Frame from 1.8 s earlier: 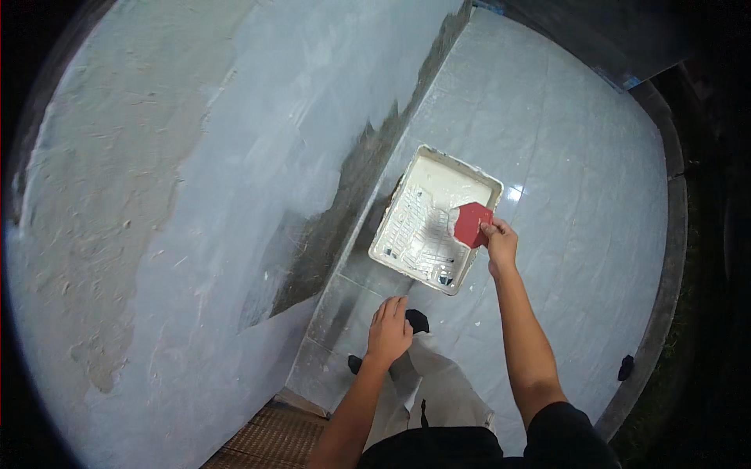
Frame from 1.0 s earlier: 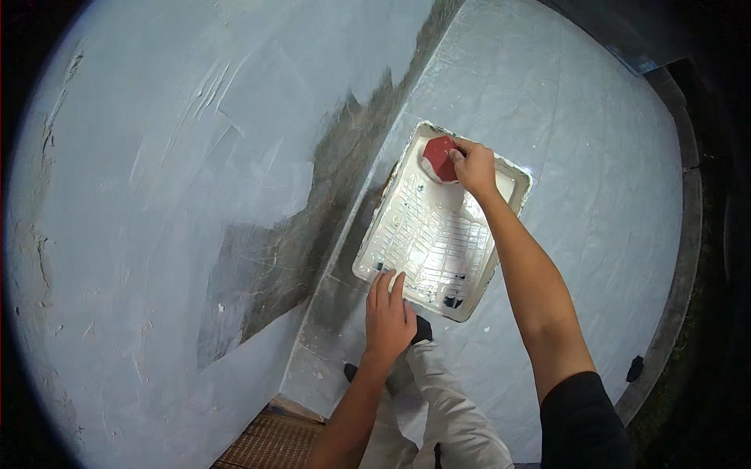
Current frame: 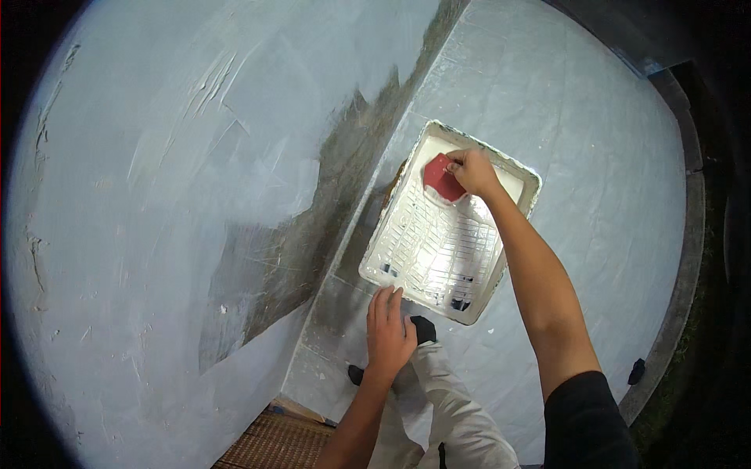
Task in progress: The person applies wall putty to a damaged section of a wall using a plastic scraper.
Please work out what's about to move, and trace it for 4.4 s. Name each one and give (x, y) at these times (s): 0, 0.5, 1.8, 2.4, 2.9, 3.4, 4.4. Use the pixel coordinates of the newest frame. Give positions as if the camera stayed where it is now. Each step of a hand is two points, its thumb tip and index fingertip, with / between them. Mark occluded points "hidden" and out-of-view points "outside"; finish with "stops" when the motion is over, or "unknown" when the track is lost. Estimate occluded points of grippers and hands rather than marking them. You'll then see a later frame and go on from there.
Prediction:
red plastic scraper: (445, 177) (445, 220) (105, 457) (96, 439) (101, 424) outside hidden
right hand: (451, 168)/(445, 160) (452, 209)/(447, 204) outside (122, 457)/(122, 468) (118, 444)/(115, 446) outside unknown

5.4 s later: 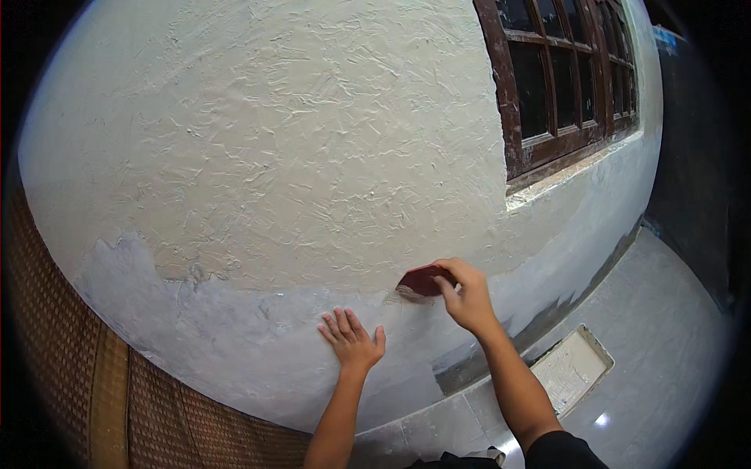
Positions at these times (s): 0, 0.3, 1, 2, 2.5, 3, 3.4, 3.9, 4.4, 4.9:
red plastic scraper: (426, 281) (422, 280) (447, 286) (456, 282) (428, 295) (440, 285) (437, 288) (468, 282) (448, 289) (473, 274)
right hand: (443, 276)/(439, 264) (444, 274)/(442, 262) (457, 287)/(461, 276) (460, 285)/(465, 273) (450, 289)/(453, 279) (449, 287)/(453, 274) (447, 289)/(449, 276) (471, 285)/(475, 275) (464, 287)/(466, 275) (479, 276)/(481, 265)

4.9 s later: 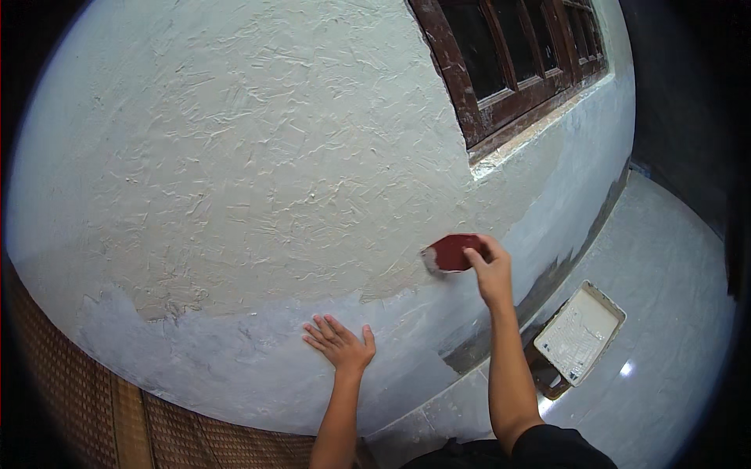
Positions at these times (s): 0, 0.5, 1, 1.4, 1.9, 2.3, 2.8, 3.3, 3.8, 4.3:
red plastic scraper: (452, 253) (430, 270) (441, 266) (453, 260) (436, 264) (453, 248) (430, 266) (447, 239) (445, 257) (457, 265)
right hand: (458, 255)/(459, 243) (448, 263)/(447, 251) (450, 265)/(452, 252) (460, 262)/(463, 250) (454, 256)/(454, 244) (466, 245)/(467, 232) (452, 254)/(451, 242) (458, 240)/(457, 227) (462, 250)/(460, 239) (466, 266)/(467, 254)

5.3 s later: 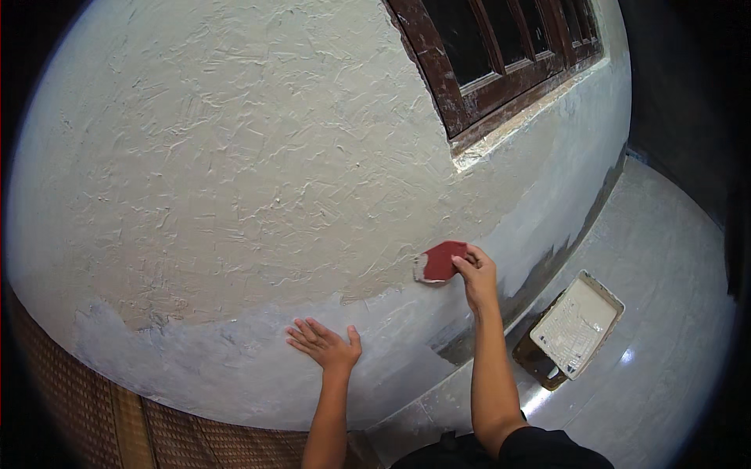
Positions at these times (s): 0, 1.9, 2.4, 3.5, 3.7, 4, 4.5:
red plastic scraper: (442, 261) (485, 284) (569, 328) (582, 295) (579, 295) (579, 300) (577, 313)
left hand: (348, 326)/(305, 319) (372, 342)/(336, 328) (526, 363)/(526, 339) (550, 349)/(552, 332) (549, 348)/(550, 332) (547, 348)/(549, 333) (540, 355)/(541, 339)
right hand: (454, 260)/(455, 246) (498, 277)/(498, 267) (576, 327)/(578, 324) (587, 292)/(587, 286) (584, 293)/(584, 286) (582, 296)/(582, 290) (581, 307)/(579, 303)

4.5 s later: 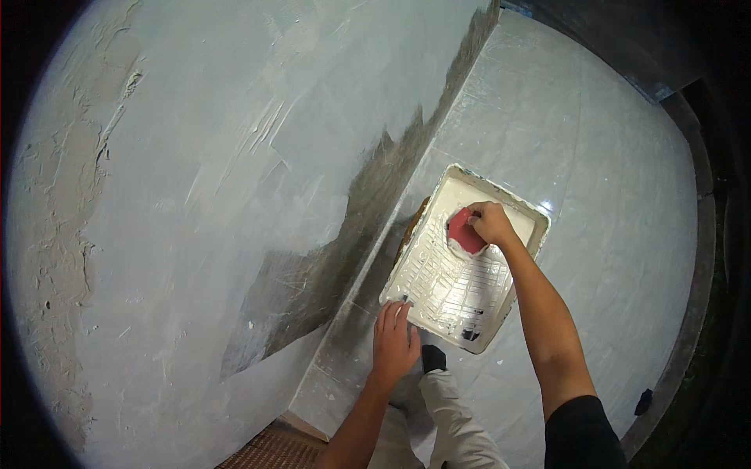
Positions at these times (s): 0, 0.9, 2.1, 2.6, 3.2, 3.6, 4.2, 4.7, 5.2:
red plastic scraper: (467, 231) (482, 265) (375, 339) (153, 422) (112, 462) (106, 445) (116, 439) (115, 445) (116, 413)
left hand: (413, 330)/(407, 305) (374, 366)/(362, 337) (259, 410)/(218, 388) (181, 444)/(141, 431) (140, 450)/(109, 454) (128, 451)/(105, 456) (130, 447)/(103, 449) (132, 445)/(103, 450) (133, 441)/(103, 448)
right hand: (472, 221)/(466, 213) (492, 257)/(494, 254) (409, 358)/(414, 322) (172, 438)/(179, 436) outside (128, 465)/outside (134, 457)/(135, 461) (130, 458)/(130, 451) (127, 426)/(130, 411)

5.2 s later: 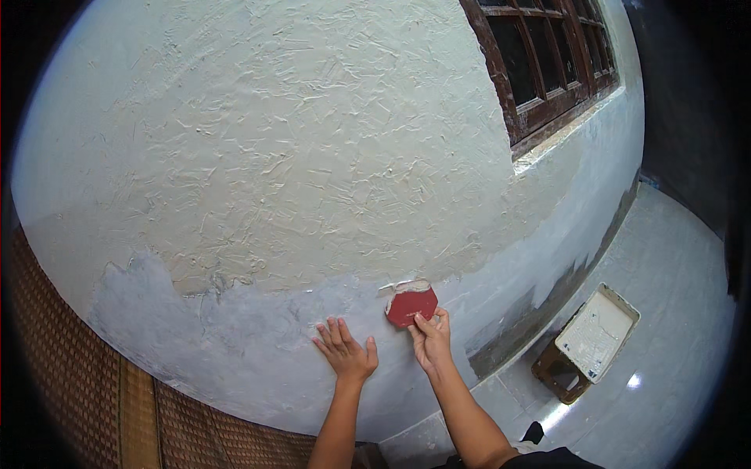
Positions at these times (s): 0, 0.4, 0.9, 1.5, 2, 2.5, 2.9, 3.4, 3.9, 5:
red plastic scraper: (412, 305) (413, 312) (429, 295) (421, 280) (430, 264) (424, 275) (426, 271) (437, 257) (451, 270) (444, 251)
right hand: (417, 316)/(432, 309) (420, 323)/(436, 316) (447, 293)/(450, 280) (435, 276)/(430, 255) (444, 262)/(436, 243) (440, 269)/(432, 252) (442, 268)/(434, 252) (450, 258)/(440, 240) (462, 267)/(462, 253) (457, 249)/(448, 231)

